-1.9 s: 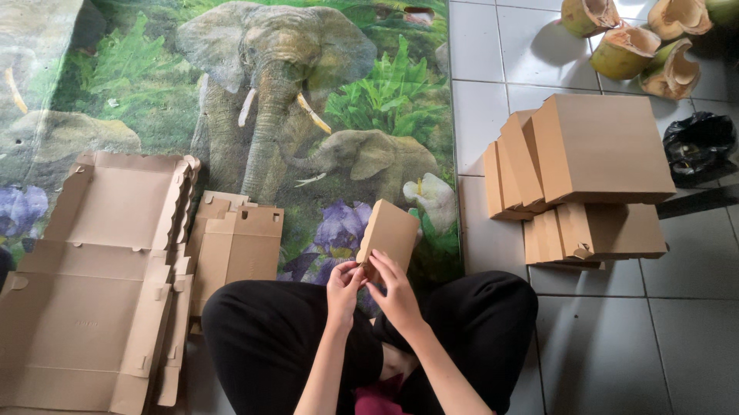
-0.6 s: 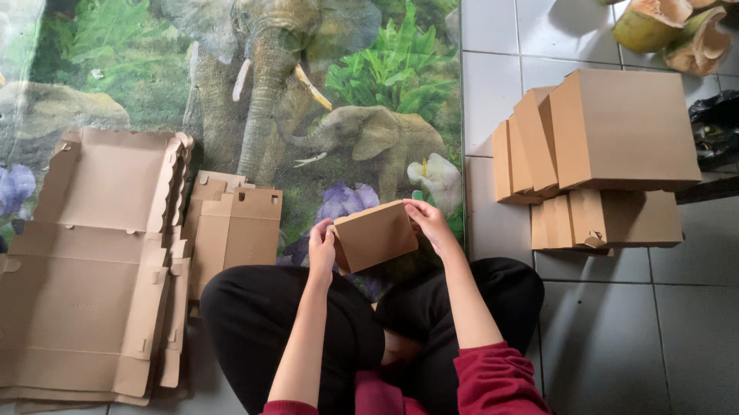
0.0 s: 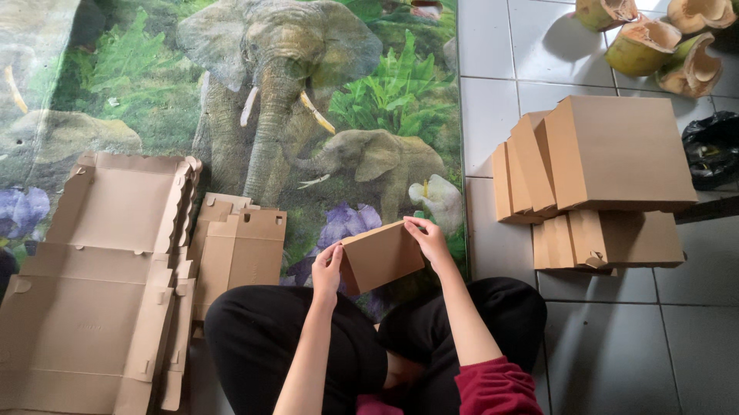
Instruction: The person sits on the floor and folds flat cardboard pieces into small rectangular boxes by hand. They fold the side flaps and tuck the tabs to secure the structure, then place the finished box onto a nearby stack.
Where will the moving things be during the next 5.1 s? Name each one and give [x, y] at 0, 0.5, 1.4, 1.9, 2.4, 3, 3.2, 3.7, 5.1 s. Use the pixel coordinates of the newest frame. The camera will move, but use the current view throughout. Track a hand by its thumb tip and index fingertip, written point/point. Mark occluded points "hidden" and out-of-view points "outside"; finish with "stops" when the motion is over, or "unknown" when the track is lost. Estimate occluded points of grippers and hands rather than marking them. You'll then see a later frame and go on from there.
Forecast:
small folded cardboard box: [381, 257] [380, 240] [401, 254] [392, 241] [392, 244] [392, 242] [391, 234] [390, 232] [383, 228]
left hand: [339, 247]/[340, 242] [346, 268]/[348, 264] [379, 289]/[367, 277] [386, 281]/[378, 268] [389, 281]/[388, 286] [392, 284]/[390, 285] [400, 278]/[395, 267] [406, 245]/[401, 236] [414, 254]/[409, 250]
right hand: [405, 222]/[406, 217] [389, 253]/[390, 236] [382, 300]/[390, 262] [392, 295]/[396, 274] [394, 296]/[399, 287] [396, 297]/[399, 291] [408, 280]/[406, 280] [414, 246]/[415, 244] [419, 252]/[422, 251]

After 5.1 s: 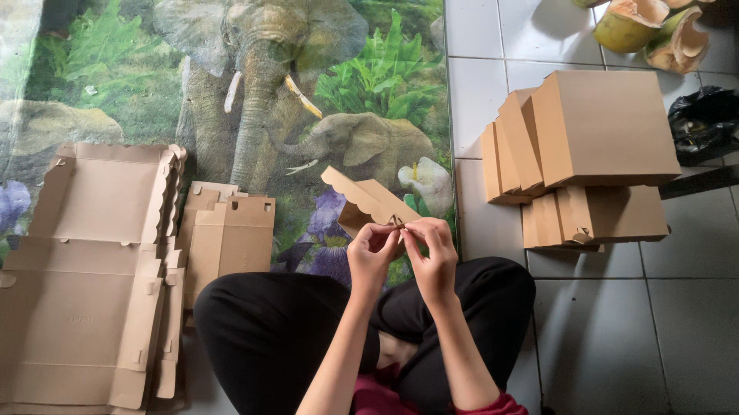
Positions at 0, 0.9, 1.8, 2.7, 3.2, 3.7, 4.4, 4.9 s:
small folded cardboard box: [369, 205] [383, 224] [386, 213] [377, 212] [372, 223] [371, 234] stops
left hand: [401, 231]/[397, 228] [397, 232]/[396, 229] [322, 228]/[304, 222] [349, 252]/[343, 226] [338, 241]/[332, 223] [315, 231]/[323, 236] [342, 245]/[331, 246] [339, 247]/[332, 249]
right hand: [406, 228]/[408, 226] [405, 226]/[410, 230] [447, 189]/[450, 191] [413, 171]/[406, 158] [412, 203]/[404, 194] [412, 253]/[406, 247] [390, 266]/[409, 238] [392, 256]/[410, 238]

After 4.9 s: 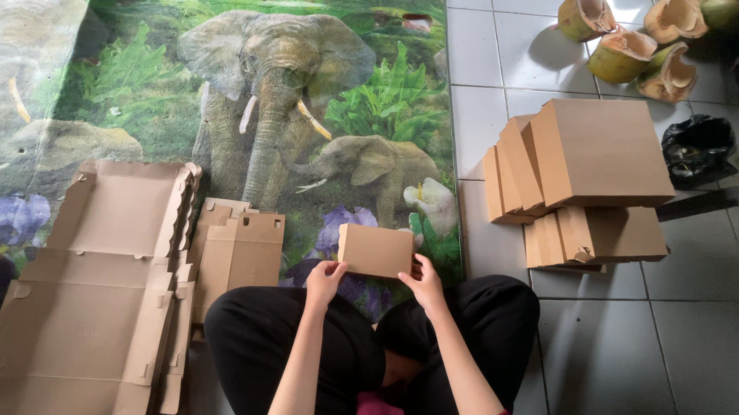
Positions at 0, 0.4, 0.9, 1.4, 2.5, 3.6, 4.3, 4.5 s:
small folded cardboard box: [376, 250] [374, 248] [374, 244] [378, 238] [377, 241] [382, 237] [633, 264] [655, 257]
left hand: [347, 263]/[340, 265] [345, 265]/[338, 265] [346, 263]/[336, 250] [350, 269]/[354, 241] [362, 262]/[353, 238] [361, 258]/[353, 235] [373, 264]/[371, 254] [378, 265]/[374, 255]
right hand: [398, 273]/[416, 255] [398, 268]/[409, 255] [399, 261]/[410, 254] [381, 277]/[365, 254] [409, 260]/[413, 250] [405, 248]/[418, 246] [697, 286]/[676, 284] [718, 285]/[698, 285]

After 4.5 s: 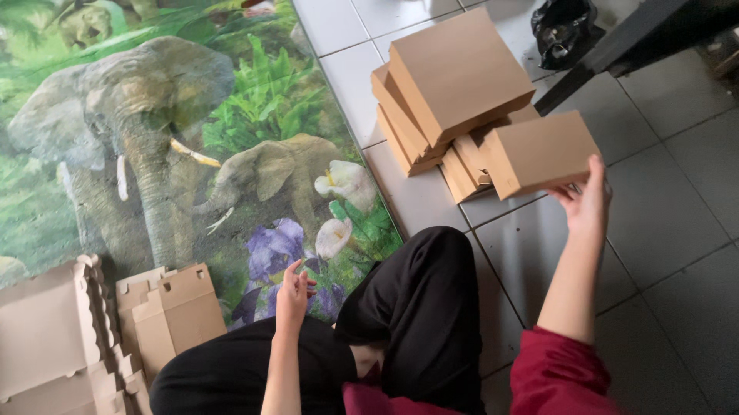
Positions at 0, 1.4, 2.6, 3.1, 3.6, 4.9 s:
small folded cardboard box: [540, 153] [491, 152] stops
flat scalloped cardboard box blank: [46, 375] [46, 375] outside outside outside [254, 278]
left hand: [305, 272]/[301, 263] [306, 277]/[306, 269] outside outside outside outside
right hand: [592, 159]/[585, 162] [521, 216]/[540, 202] [551, 270]/[545, 250] unknown

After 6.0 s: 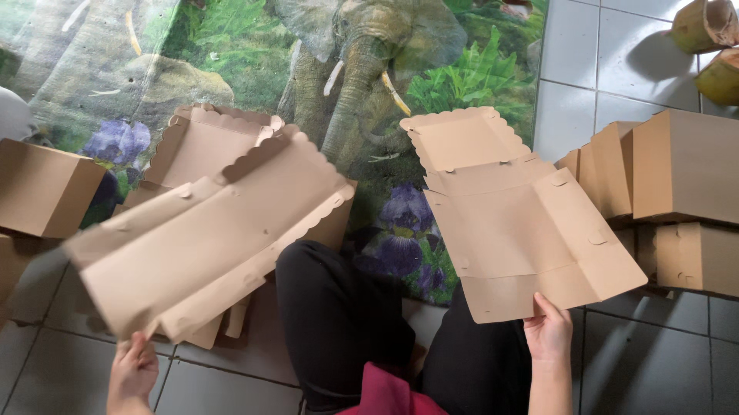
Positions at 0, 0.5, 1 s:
flat scalloped cardboard box blank: [508, 219] [487, 221] [471, 230]
flat scalloped cardboard box blank: [214, 242] [168, 240] [192, 235]
left hand: [140, 336]/[135, 344] [168, 349]/[169, 343] [215, 310]/[212, 307]
right hand: [536, 295]/[535, 292] [518, 296]/[520, 291] [507, 304]/[507, 295]

